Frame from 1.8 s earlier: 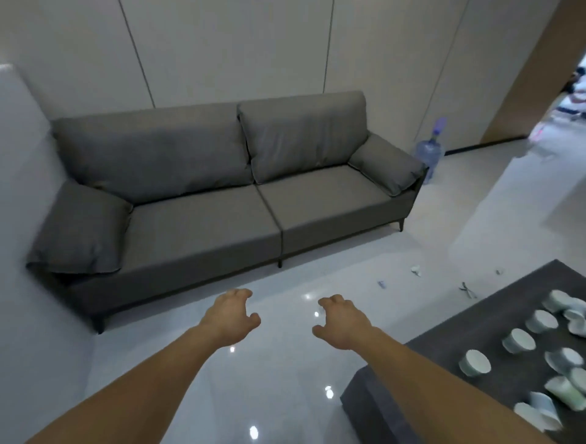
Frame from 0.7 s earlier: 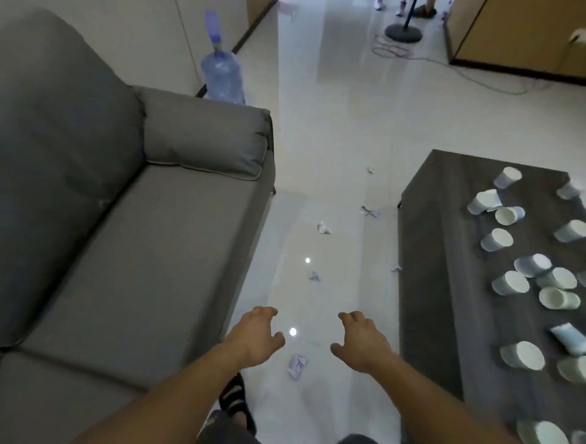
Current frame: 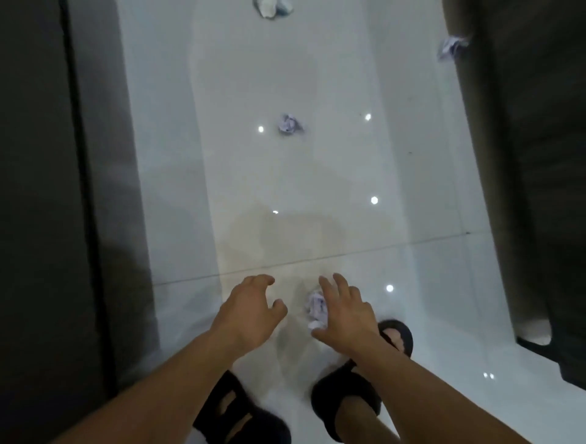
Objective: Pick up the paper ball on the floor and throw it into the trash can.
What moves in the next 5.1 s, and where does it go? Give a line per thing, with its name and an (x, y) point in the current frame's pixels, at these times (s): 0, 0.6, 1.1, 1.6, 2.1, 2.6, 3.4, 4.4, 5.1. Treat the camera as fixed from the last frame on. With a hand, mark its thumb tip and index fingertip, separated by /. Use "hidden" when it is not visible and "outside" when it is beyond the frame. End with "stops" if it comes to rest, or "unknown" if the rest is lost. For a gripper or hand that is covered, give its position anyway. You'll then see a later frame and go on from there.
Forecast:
larger white-purple paper ball: (317, 308) (366, 227) outside (233, 67) (257, 19) hidden hidden hidden hidden
left hand: (282, 295)/(270, 272) (392, 179)/(394, 184) outside (246, 62)/(240, 59) (268, 1)/(268, 4) unknown
right hand: (310, 326)/(321, 276) (347, 252)/(362, 189) (381, 34)/outside (290, 111)/(287, 84) (341, 34)/(328, 33) unknown

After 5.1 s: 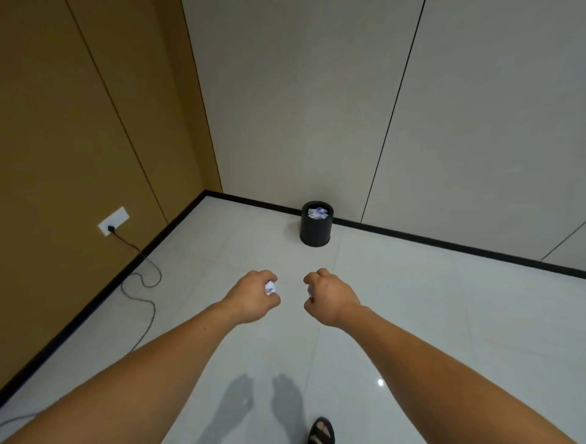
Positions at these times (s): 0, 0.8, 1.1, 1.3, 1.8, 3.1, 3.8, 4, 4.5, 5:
larger white-purple paper ball: (270, 287) (311, 153) (315, 151) (318, 159) (317, 195) hidden hidden hidden hidden hidden
small purple paper ball: (310, 290) (331, 151) (328, 149) (328, 157) (322, 195) hidden hidden hidden hidden hidden
left hand: (275, 293)/(275, 277) (315, 155)/(313, 152) (317, 153)/(316, 154) (321, 160)/(319, 159) (321, 194)/(318, 193) (222, 154)/(204, 158) (119, 331)/(82, 375) (76, 417)/outside outside unknown
right hand: (309, 297)/(306, 276) (331, 163)/(332, 158) (328, 159)/(328, 155) (328, 165)/(328, 163) (318, 200)/(322, 198) (231, 150)/(216, 146) (115, 304)/(61, 323) (56, 382)/outside outside unknown

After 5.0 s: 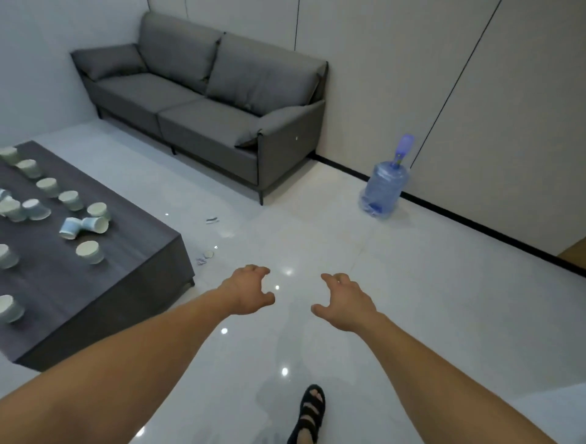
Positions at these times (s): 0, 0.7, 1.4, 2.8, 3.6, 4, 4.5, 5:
white crumpled paper wad: (252, 284) (252, 284) (252, 284) (238, 267) (229, 263) hidden hidden hidden
lavender crumpled paper ball: (201, 261) (201, 261) (201, 261) (201, 261) (220, 259) (228, 252) (238, 271) (245, 265)
crushed cream paper cup: (209, 254) (209, 254) (209, 254) (209, 254) (209, 254) (209, 254) (216, 258) (229, 254)
left hand: (273, 295)/(266, 268) (228, 187)/(216, 185) (213, 191)/(202, 203) (236, 264)/(232, 268) (228, 261)/(221, 268) (230, 249)/(223, 253) (241, 271)/(237, 270) (247, 264)/(245, 264)
right hand: (312, 305)/(324, 272) (254, 179)/(250, 166) (224, 181)/(206, 182) (243, 263)/(234, 269) (223, 260)/(216, 263) (227, 251)/(217, 256) (220, 256)/(211, 260) (234, 251)/(222, 260)

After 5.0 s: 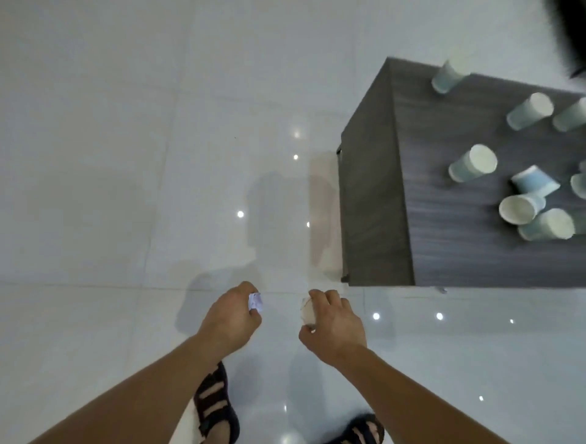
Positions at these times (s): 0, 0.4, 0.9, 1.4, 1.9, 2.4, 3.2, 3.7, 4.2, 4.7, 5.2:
lavender crumpled paper ball: (255, 302) (60, 67) outside outside outside outside outside outside hidden hidden hidden
crushed cream paper cup: (309, 311) (227, 113) outside outside outside outside outside outside outside hidden hidden
left hand: (252, 306)/(257, 304) (52, 92)/(68, 74) outside outside outside outside outside outside outside outside outside
right hand: (303, 322)/(309, 289) (213, 123)/(219, 68) outside outside outside outside outside outside outside outside outside

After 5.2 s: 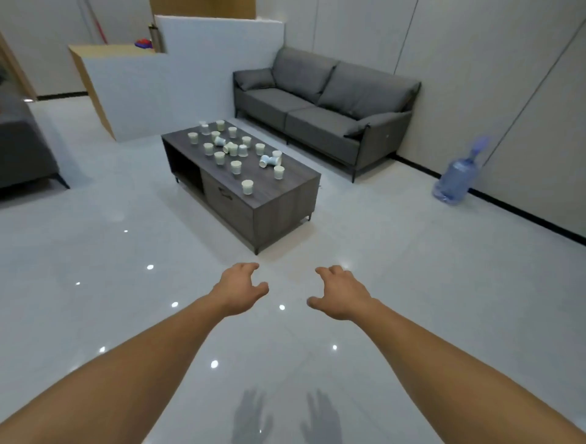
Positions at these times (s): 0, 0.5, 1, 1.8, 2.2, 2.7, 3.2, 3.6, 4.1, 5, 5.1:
crushed blue-and-white paper cup: hidden hidden (319, 186) (319, 186) (319, 186) (319, 186) (319, 186) (319, 186) (319, 186) (305, 191) (304, 193)
left hand: (265, 282)/(254, 263) (307, 200)/(301, 191) (355, 160)/(350, 157) (359, 124)/(353, 123) (351, 109)/(343, 110) (320, 108)/(311, 111) (304, 125)/(299, 132) (316, 143)/(316, 150) (324, 181)/(325, 188) (306, 189)/(306, 191) (305, 190)/(305, 193)
right hand: (307, 298)/(318, 266) (336, 218)/(346, 205) (372, 172)/(378, 164) (380, 127)/(382, 123) (367, 110)/(366, 106) (329, 105)/(323, 103) (303, 124)/(293, 127) (307, 140)/(301, 146) (320, 182)/(318, 189) (285, 192)/(278, 193) (282, 195)/(276, 197)

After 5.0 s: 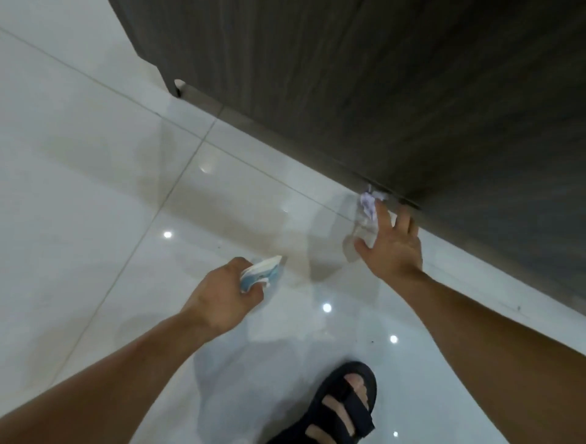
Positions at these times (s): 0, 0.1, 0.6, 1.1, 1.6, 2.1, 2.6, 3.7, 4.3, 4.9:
crushed blue-and-white paper cup: (261, 274) (264, 272) (207, 286) hidden hidden hidden hidden hidden hidden outside
small lavender paper ball: (371, 203) (367, 207) (299, 264) hidden hidden hidden hidden hidden hidden outside
left hand: (262, 284)/(255, 273) (265, 279)/(259, 265) (202, 300)/(197, 285) unknown
right hand: (354, 239)/(379, 201) (356, 223)/(373, 191) (299, 274)/(290, 249) unknown

